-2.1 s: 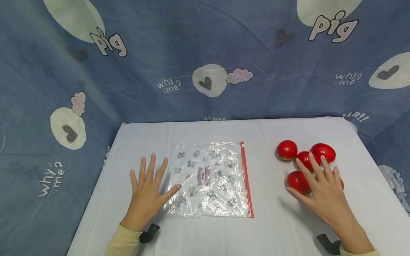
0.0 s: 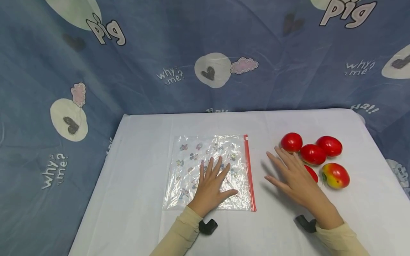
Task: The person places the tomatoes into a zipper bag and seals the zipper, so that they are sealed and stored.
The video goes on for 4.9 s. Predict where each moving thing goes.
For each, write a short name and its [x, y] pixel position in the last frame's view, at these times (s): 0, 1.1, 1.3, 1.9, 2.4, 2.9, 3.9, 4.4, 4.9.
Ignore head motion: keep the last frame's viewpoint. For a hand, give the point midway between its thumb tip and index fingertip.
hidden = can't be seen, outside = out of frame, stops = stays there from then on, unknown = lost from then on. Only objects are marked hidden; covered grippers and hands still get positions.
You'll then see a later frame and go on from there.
right hand: [261, 167] [253, 166] [251, 165] [242, 156] [239, 152] stops

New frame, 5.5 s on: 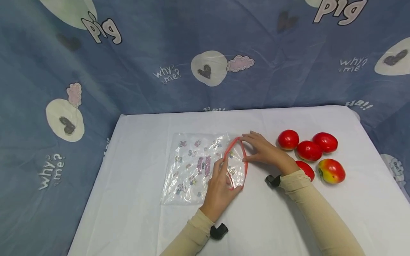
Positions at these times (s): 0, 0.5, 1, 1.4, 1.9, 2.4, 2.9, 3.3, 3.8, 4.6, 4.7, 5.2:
clear zipper bag with red zip: [206, 168] [206, 169] [206, 168] [205, 167] [202, 165] [200, 163] stops
small red tomato: [288, 139] [288, 139] [288, 139] [288, 139] [288, 139] [289, 139] [289, 139] [288, 139] [280, 137] [253, 141] [250, 141] [236, 147]
left hand: [229, 171] [227, 167] [227, 169] [226, 168] [223, 166] stops
right hand: [234, 150] [234, 150] [234, 149] [236, 150] [268, 136] [281, 137] [280, 140] [280, 140] [274, 138] [251, 142] [247, 143] [232, 149]

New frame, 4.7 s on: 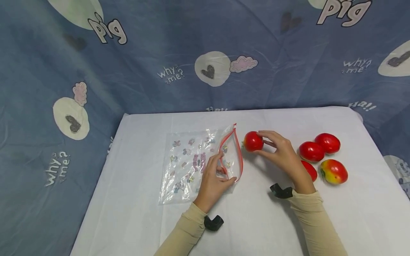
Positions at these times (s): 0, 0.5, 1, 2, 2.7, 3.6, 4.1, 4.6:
small red tomato: [253, 142] [238, 147] [234, 148] [231, 148] [222, 148] [211, 148] [206, 149] [202, 148]
right hand: [250, 143] [234, 149] [228, 150] [228, 150] [222, 149] [213, 148] [208, 147] [203, 148]

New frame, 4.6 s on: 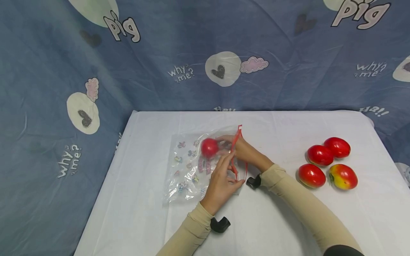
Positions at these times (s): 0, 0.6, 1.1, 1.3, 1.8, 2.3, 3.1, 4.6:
right hand: [211, 147] [209, 145] [216, 146] [218, 147] [225, 153] [229, 156] [252, 162] [304, 165]

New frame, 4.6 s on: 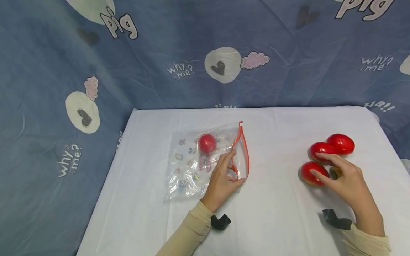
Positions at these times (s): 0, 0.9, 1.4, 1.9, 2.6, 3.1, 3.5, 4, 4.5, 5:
oval red tomato: [315, 174] [312, 174] [308, 170] [304, 169] [302, 169] [296, 166] [287, 164] [276, 161] [267, 157] [259, 155]
right hand: [306, 163] [298, 171] [298, 168] [296, 169] [297, 168] [292, 167] [283, 165] [271, 162] [262, 158] [254, 156]

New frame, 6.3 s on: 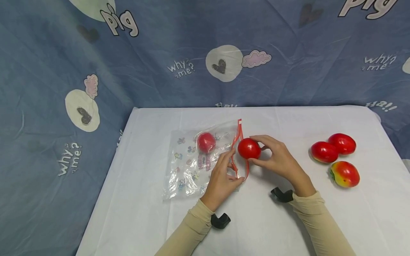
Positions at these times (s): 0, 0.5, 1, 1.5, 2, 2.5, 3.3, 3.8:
oval red tomato: [249, 149] [247, 149] [244, 150] [239, 153] [238, 152] [233, 150] [228, 152] [220, 156]
right hand: [243, 150] [241, 149] [237, 150] [233, 153] [236, 152] [234, 150] [231, 152] [227, 154]

